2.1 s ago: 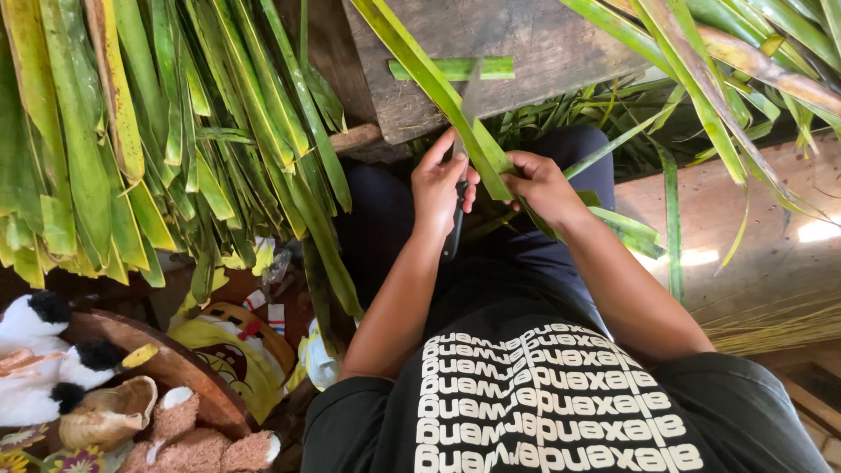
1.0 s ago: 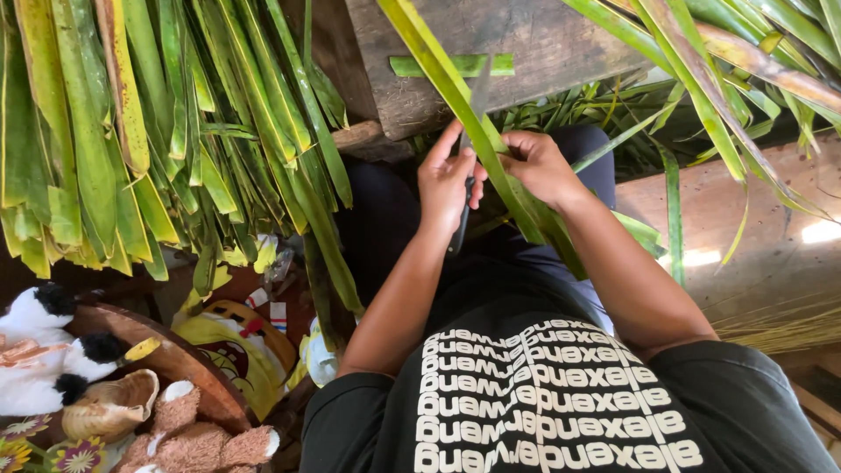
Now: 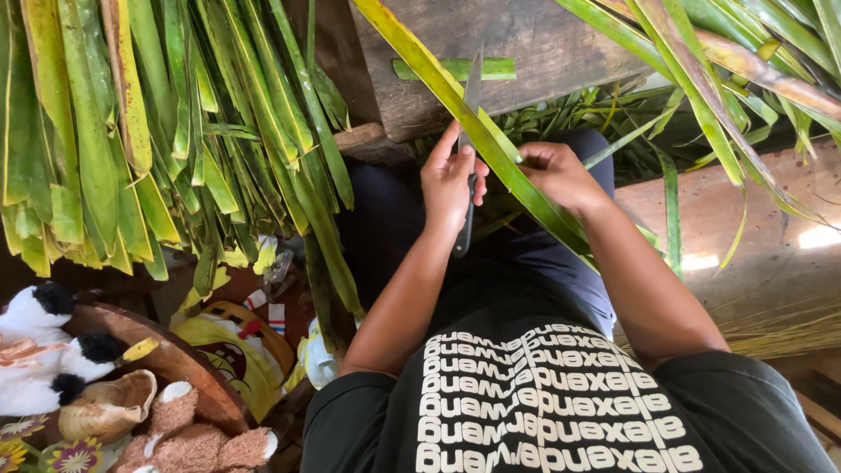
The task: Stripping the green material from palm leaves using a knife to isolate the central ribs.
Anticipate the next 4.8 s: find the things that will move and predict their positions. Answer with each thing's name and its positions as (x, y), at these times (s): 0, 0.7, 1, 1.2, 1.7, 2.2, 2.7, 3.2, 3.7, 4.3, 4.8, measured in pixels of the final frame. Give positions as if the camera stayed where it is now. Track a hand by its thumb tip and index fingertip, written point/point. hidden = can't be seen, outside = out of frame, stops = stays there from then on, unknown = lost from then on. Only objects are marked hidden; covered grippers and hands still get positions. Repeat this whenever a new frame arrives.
black-handled knife: (467, 147) (461, 145) (487, 155) (495, 161) (473, 152) (479, 154) (468, 148) (483, 150) (484, 155) (479, 152) (469, 146)
long palm leaf with central rib: (494, 151) (494, 153) (507, 156) (515, 158) (511, 165) (516, 167) (513, 160) (513, 169) (515, 145) (493, 137) (459, 127)
left hand: (468, 148)/(456, 121) (461, 145)/(447, 118) (488, 157)/(478, 129) (497, 160)/(488, 134) (475, 148)/(466, 123) (481, 149)/(475, 124) (468, 152)/(456, 119) (478, 161)/(475, 126) (484, 162)/(475, 125) (476, 157)/(476, 135) (466, 158)/(463, 131)
right hand: (515, 175)/(511, 169) (515, 177)/(509, 172) (510, 168)/(499, 158) (507, 163)/(498, 155) (526, 184)/(518, 176) (521, 177)/(515, 169) (519, 183)/(517, 175) (499, 164)/(495, 156) (515, 161)/(517, 159) (507, 164)/(508, 165) (508, 158)/(509, 152)

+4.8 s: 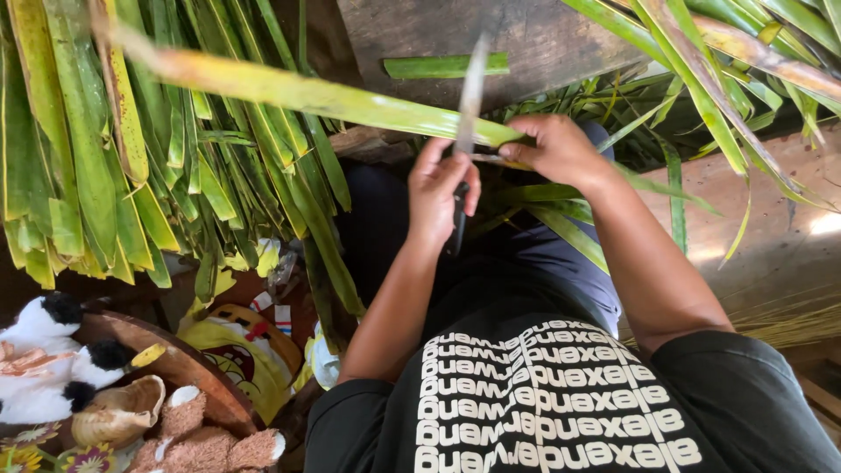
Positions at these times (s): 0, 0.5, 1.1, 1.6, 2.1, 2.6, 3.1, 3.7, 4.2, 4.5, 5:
black-handled knife: (464, 145) (480, 159) (457, 147) (444, 136) (465, 141) (478, 143) (489, 154) (450, 124) (470, 131) (476, 141) (462, 132)
long palm leaf with central rib: (453, 126) (434, 115) (425, 121) (411, 125) (435, 121) (456, 125) (475, 127) (472, 147) (493, 157) (495, 158) (501, 168)
left hand: (462, 158)/(457, 130) (477, 166)/(465, 123) (453, 148)/(450, 117) (442, 138)/(437, 115) (464, 140)/(456, 112) (477, 144)/(480, 124) (488, 151)/(488, 122) (446, 132)/(440, 104) (470, 144)/(463, 111) (475, 149)/(470, 117) (461, 137)/(453, 110)
right hand: (505, 156)/(505, 149) (491, 133)/(493, 135) (479, 121)/(473, 124) (477, 114)/(456, 106) (504, 140)/(481, 125) (498, 159)/(490, 144) (506, 157)/(498, 147) (504, 177)/(493, 170) (496, 147)/(479, 139) (495, 145)/(490, 143) (511, 164)/(505, 158)

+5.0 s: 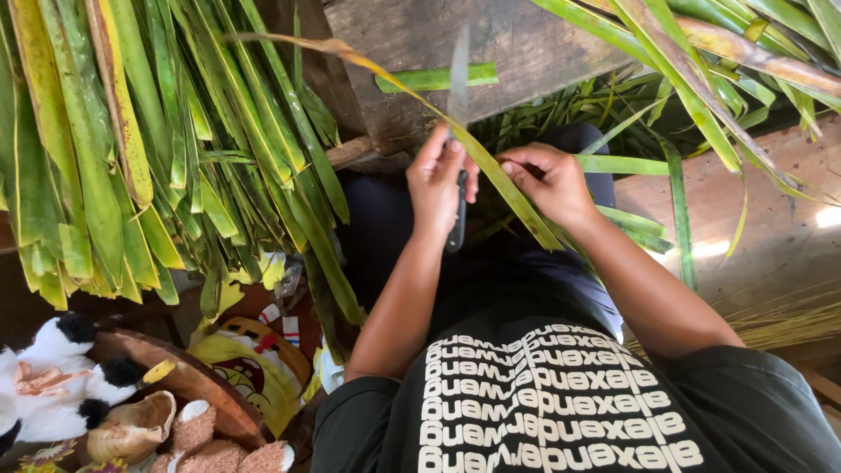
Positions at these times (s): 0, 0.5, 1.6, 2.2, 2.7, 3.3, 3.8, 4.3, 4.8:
black-handled knife: (457, 139) (478, 149) (489, 155) (478, 151) (457, 150) (497, 163) (524, 180) (467, 149) (517, 172)
long palm leaf with central rib: (497, 173) (506, 174) (517, 179) (512, 179) (511, 170) (518, 160) (540, 158) (531, 154) (539, 161)
left hand: (456, 144)/(447, 118) (476, 155)/(469, 128) (488, 161)/(483, 133) (477, 159)/(469, 133) (458, 153)/(447, 129) (497, 173)/(485, 132) (525, 188)/(517, 142) (464, 158)/(447, 124) (512, 187)/(506, 135)
right hand: (507, 169)/(500, 163) (501, 160)/(495, 153) (509, 160)/(501, 151) (513, 162)/(508, 158) (522, 160)/(514, 156) (501, 160)/(498, 155) (532, 159)/(542, 155) (532, 158)/(534, 157) (525, 151)/(525, 163)

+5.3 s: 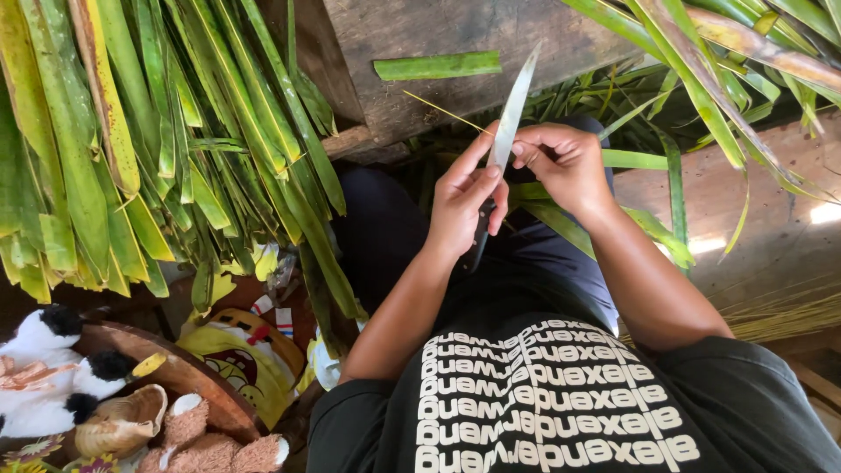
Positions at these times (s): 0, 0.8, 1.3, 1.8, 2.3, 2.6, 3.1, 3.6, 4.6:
black-handled knife: (498, 159) (463, 142) (478, 148) (498, 164) (479, 154) (493, 162) (478, 152) (481, 154) (467, 154)
long palm leaf with central rib: (518, 147) (512, 146) (505, 147) (514, 146) (505, 145) (509, 145) (497, 142) (497, 144) (501, 150)
left hand: (499, 169)/(493, 124) (463, 155)/(439, 111) (477, 162)/(463, 117) (497, 171)/(489, 126) (473, 161)/(462, 122) (493, 173)/(481, 126) (474, 160)/(463, 120) (482, 163)/(466, 123) (466, 158)/(453, 122)

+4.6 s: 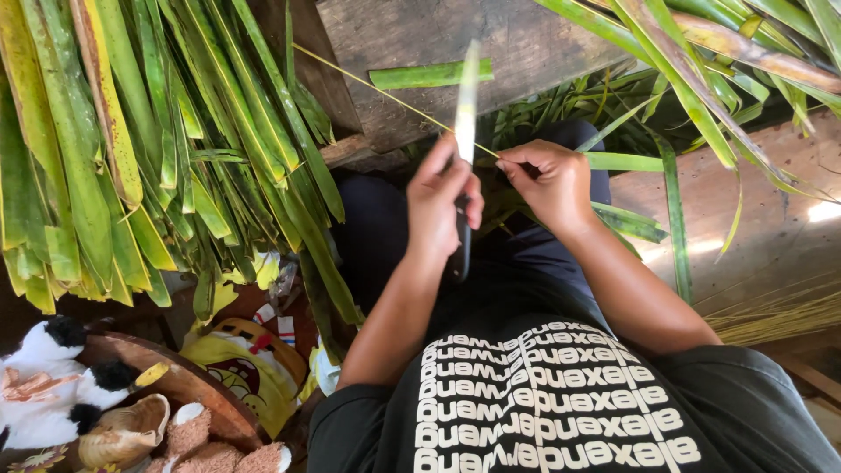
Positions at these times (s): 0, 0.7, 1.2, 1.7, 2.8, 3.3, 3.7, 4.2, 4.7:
black-handled knife: (464, 160) (477, 168) (450, 154) (479, 165) (479, 162) (461, 152) (487, 170) (464, 152) (450, 147)
long palm leaf with central rib: (497, 156) (495, 154) (492, 159) (498, 153) (496, 158) (486, 149) (499, 150) (484, 151) (476, 147)
left hand: (463, 164)/(450, 128) (477, 172)/(464, 136) (448, 161)/(431, 129) (479, 172)/(473, 131) (480, 172)/(472, 133) (463, 161)/(447, 122) (488, 175)/(476, 130) (467, 160)/(459, 125) (451, 152)/(448, 128)

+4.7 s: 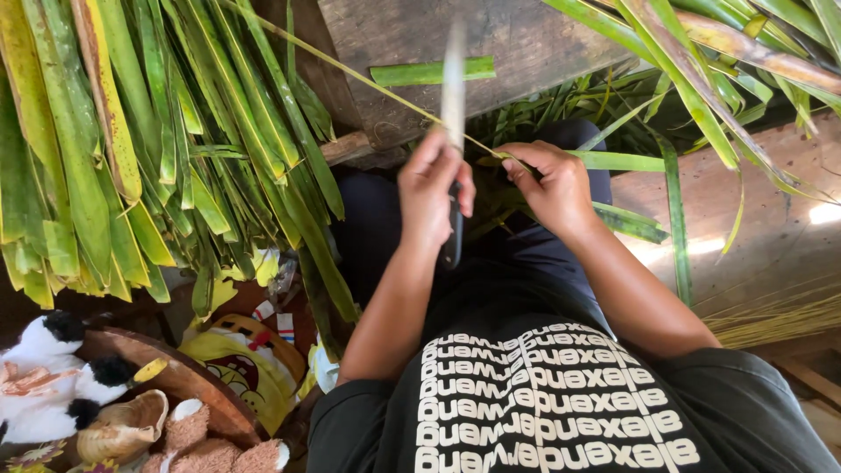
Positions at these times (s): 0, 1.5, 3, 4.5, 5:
black-handled knife: (452, 145) (468, 160) (454, 150) (472, 161) (443, 143)
long palm leaf with central rib: (478, 145) (489, 152) (482, 142) (493, 171) (503, 187)
left hand: (453, 150)/(450, 125) (466, 161)/(454, 126) (457, 151)/(461, 163) (469, 166)/(466, 135) (445, 151)/(437, 120)
right hand: (509, 163)/(500, 157) (510, 167)/(499, 157) (506, 153)/(503, 130) (502, 170)/(488, 163) (509, 187)/(492, 179)

